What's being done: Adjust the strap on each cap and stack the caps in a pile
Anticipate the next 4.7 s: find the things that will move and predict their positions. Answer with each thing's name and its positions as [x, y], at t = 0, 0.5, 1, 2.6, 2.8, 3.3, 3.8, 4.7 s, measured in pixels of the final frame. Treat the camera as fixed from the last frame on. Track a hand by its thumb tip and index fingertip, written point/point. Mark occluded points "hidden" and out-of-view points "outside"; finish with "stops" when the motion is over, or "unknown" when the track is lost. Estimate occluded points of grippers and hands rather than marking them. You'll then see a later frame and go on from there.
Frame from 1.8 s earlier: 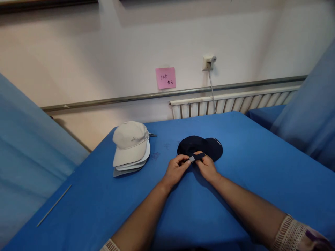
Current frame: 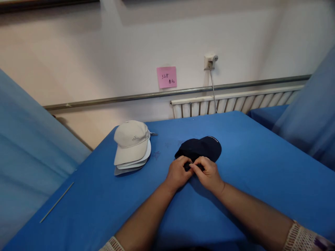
dark navy baseball cap: [198, 149] [198, 148] [196, 147] [190, 153] [189, 150] [186, 146] [178, 145] [146, 120]
left hand: [194, 168]/[193, 166] [189, 164]/[188, 153] [178, 156]/[178, 149] [171, 151]/[174, 147] [165, 149]/[170, 147] [169, 150]/[172, 144] [157, 147]/[160, 141] [142, 140]/[140, 135]
right hand: [192, 165]/[194, 167] [194, 164]/[190, 153] [193, 162]/[192, 159] unknown

